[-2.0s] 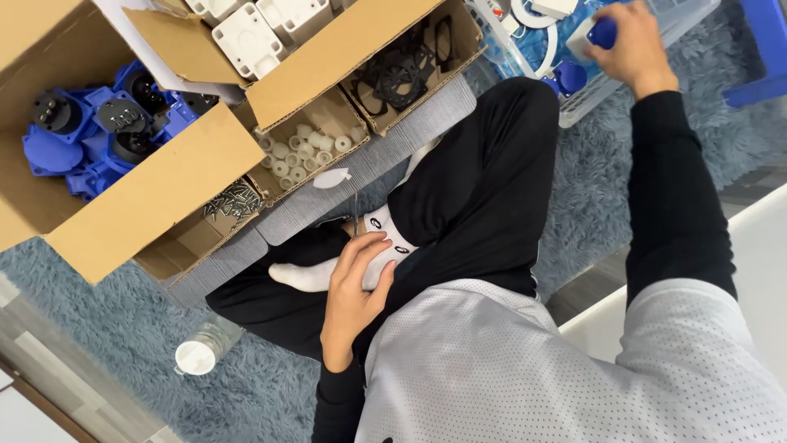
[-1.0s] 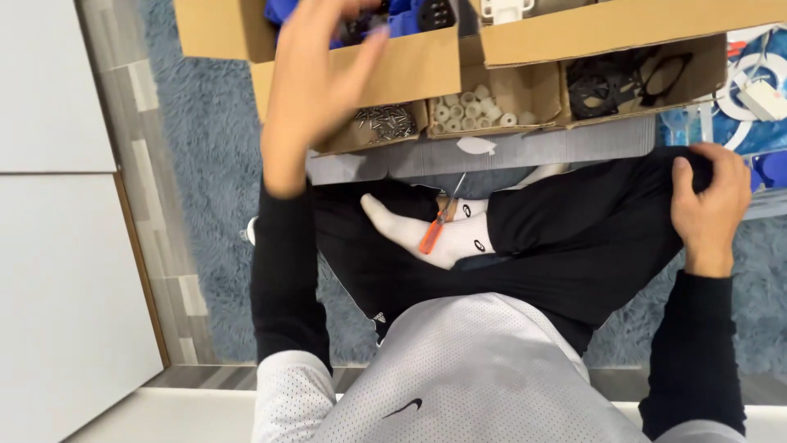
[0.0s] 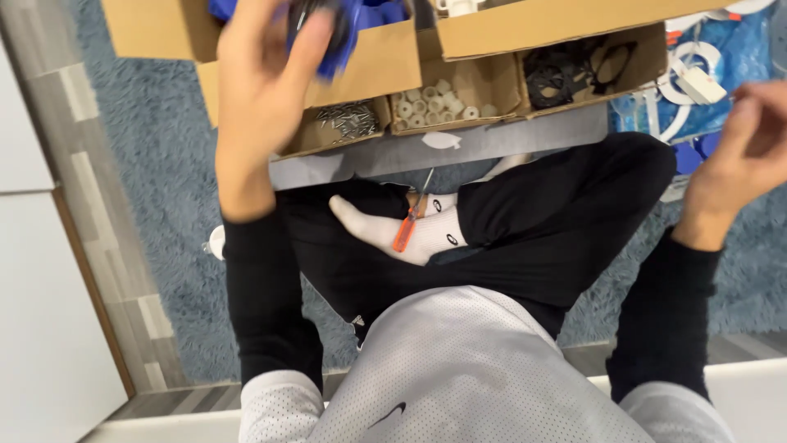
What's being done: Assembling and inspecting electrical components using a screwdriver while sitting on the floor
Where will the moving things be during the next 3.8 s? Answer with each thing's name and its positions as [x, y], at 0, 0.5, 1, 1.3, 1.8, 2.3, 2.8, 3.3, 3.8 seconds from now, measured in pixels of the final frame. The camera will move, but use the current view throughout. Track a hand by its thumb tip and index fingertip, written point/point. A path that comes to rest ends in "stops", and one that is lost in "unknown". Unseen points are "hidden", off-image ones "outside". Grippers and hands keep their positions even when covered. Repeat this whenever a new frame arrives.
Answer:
blue socket cover with black core: [322, 32] [399, 180] [413, 167] [414, 162] stops
black rubber gasket: hidden hidden hidden hidden [600, 121] [430, 175] [421, 161] stops
left hand: [326, 21]/[329, 1] [420, 208]/[409, 159] [436, 188]/[413, 150] [435, 185]/[408, 145] [427, 188]/[396, 151] [414, 190]/[420, 191] [402, 170]/[409, 169] stops
right hand: [747, 100]/[737, 95] [571, 65]/[567, 48] [566, 65]/[568, 39] [580, 59]/[583, 45] [606, 128]/[632, 118] [445, 187]/[448, 168] [439, 166]/[438, 156] [438, 158]/[435, 160] [436, 159]/[433, 160]

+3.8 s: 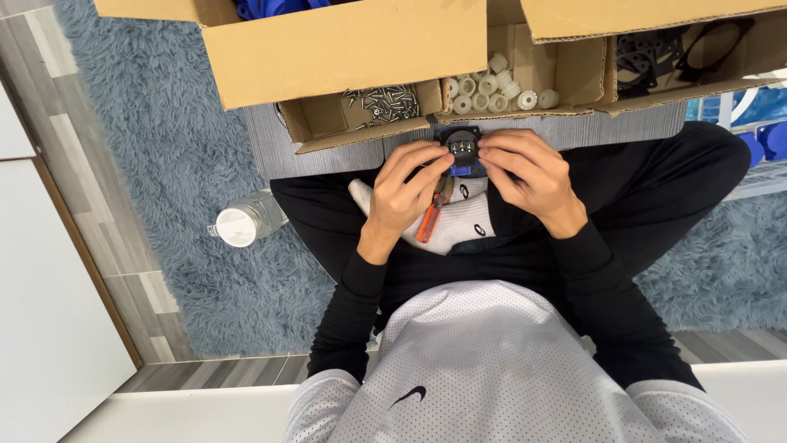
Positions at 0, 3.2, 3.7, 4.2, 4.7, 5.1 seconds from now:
blue socket cover with black core: [462, 150] [466, 149] [464, 157] [410, 193] [460, 193] [458, 192]
black rubber gasket: [462, 146] [466, 146] [464, 156] [413, 188] [466, 175] [464, 175]
white socket housing: hidden [779, 67] [547, 197] [472, 173] [464, 159] [462, 157]
left hand: [441, 161]/[453, 157] [467, 194]/[438, 158] [474, 179]/[444, 136] [439, 214]/[394, 173] [486, 206]/[447, 169] [481, 203]/[444, 169]
right hand: [482, 153]/[480, 154] [755, 139]/outside [528, 221]/[560, 168] [469, 191]/[483, 151] [466, 184]/[471, 156] [463, 187]/[469, 159]

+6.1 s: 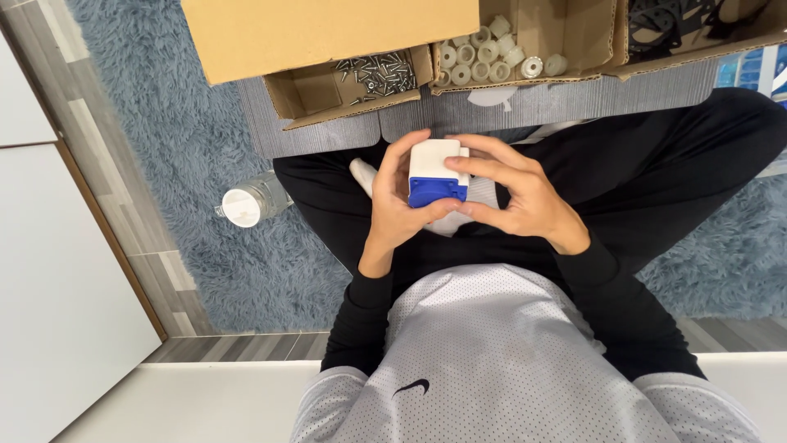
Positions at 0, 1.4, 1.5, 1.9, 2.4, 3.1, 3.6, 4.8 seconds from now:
blue socket cover with black core: [437, 191] [409, 183] [410, 181] [410, 185] [427, 195] [456, 206] [479, 208] [442, 127]
white socket housing: [437, 160] [429, 152] [430, 150] [434, 155] [441, 163] [453, 172] [477, 175] [445, 121]
small white threaded cap: hidden [517, 23] [522, 29] [490, 154] [471, 165] [485, 165] hidden hidden
orange-handled screwdriver: [430, 207] [430, 207] [430, 207] hidden hidden hidden hidden [507, 207]
left hand: [459, 205]/[422, 132] [449, 196]/[413, 141] [449, 195]/[413, 139] [453, 200]/[417, 140] [472, 209]/[433, 142] [476, 207]/[456, 158] [448, 209]/[495, 167] [437, 171]/[404, 140]
right hand: [457, 204]/[452, 164] [522, 42]/[508, 19] [537, 57]/[516, 31] [492, 163]/[494, 147] [473, 172]/[471, 167] [485, 165]/[484, 160] [502, 150]/[480, 185] [496, 218]/[495, 190]

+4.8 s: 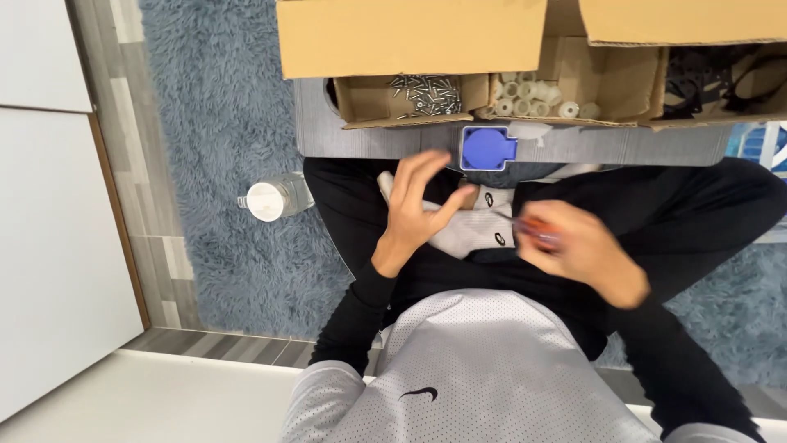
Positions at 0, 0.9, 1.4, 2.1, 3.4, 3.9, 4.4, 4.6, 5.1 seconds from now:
orange-handled screwdriver: [536, 230] [533, 139] [502, 111] [499, 111] [606, 178] [631, 199] [624, 191] [622, 189] [671, 171]
small metal screw: hidden hidden hidden hidden [428, 120] [427, 155] [420, 160] [421, 162] [463, 182]
left hand: [473, 189]/[448, 155] [450, 182]/[444, 178] [450, 182]/[444, 177] [450, 184]/[445, 179] [405, 154]/[391, 134] [423, 156]/[426, 145] [421, 164]/[421, 152] [423, 166]/[425, 154] [464, 186]/[470, 177]
right hand: [517, 243]/[520, 216] [533, 154]/[588, 169] [494, 117]/[521, 114] [490, 115]/[511, 121] [629, 196]/[706, 197] [671, 221]/[748, 208] [675, 211]/[738, 194] [668, 210]/[732, 187] [729, 174]/[718, 136]

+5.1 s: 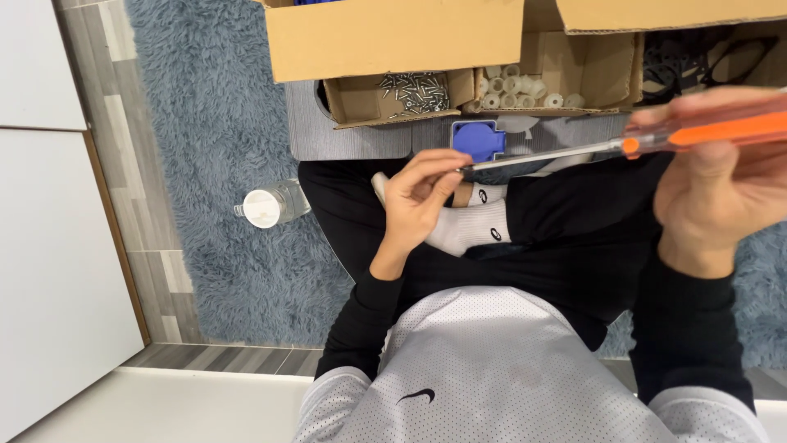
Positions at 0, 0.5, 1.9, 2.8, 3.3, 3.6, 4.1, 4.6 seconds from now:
orange-handled screwdriver: [658, 141] [618, 114] [571, 123] [560, 129] [560, 137] [566, 147] [564, 150] [563, 157]
small metal screw: [456, 170] [499, 154] [493, 154] [500, 150] hidden hidden hidden hidden
left hand: [458, 175]/[463, 165] [493, 164]/[478, 133] [492, 154]/[480, 131] stops
right hand: [713, 139]/[701, 106] [594, 127]/[719, 52] [574, 157]/[584, 62] [554, 163]/[554, 88] [489, 167]/[558, 86] [567, 169]/[551, 111] [492, 185]/[564, 102] [534, 171]/[540, 136]

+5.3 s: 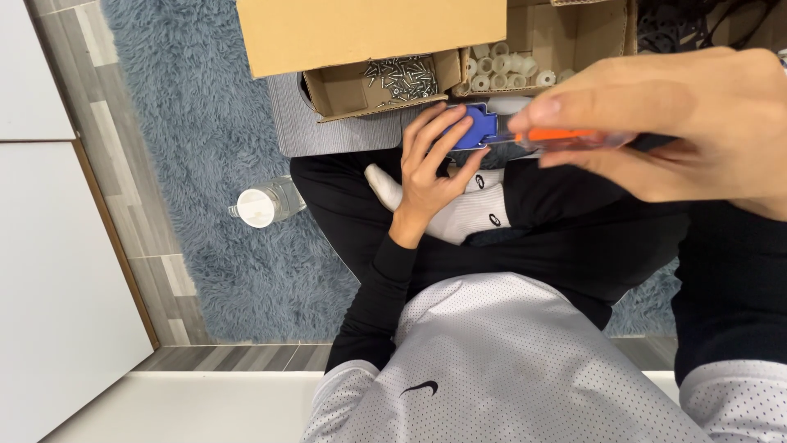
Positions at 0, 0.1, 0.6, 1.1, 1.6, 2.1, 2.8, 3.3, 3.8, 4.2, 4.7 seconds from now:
blue socket cover with black core: [476, 127] [477, 127] [474, 127] [477, 127] [477, 128] [471, 129] [476, 129] [472, 129] [464, 135] [461, 134] [452, 140]
white socket housing: [476, 130] [477, 130] [474, 130] [478, 131] [478, 132] [473, 133] [478, 132] [475, 132] [473, 137] [471, 134] [449, 136]
orange-handled screwdriver: [551, 135] [553, 143] [550, 153] [537, 144] [548, 159] [545, 166] [539, 155] [548, 144] [692, 148] [532, 121] [492, 89]
left hand: [483, 143]/[468, 120] [482, 143]/[469, 120] [482, 144]/[469, 121] [481, 146]/[470, 121] [484, 144]/[470, 122] [481, 145]/[470, 122] [485, 144]/[471, 123] [482, 146]/[468, 122] [482, 149]/[467, 125] [484, 152]/[472, 128] [467, 198]/[457, 183]
right hand: [542, 170]/[526, 112] [537, 162]/[525, 115] [570, 145]/[520, 130] [483, 149]/[529, 117] [521, 171]/[525, 132] [555, 170]/[520, 135] [559, 158]/[528, 123] [504, 167]/[531, 101] [758, 145]/[748, 150] [546, 143]/[608, 129] [486, 106]/[518, 92]

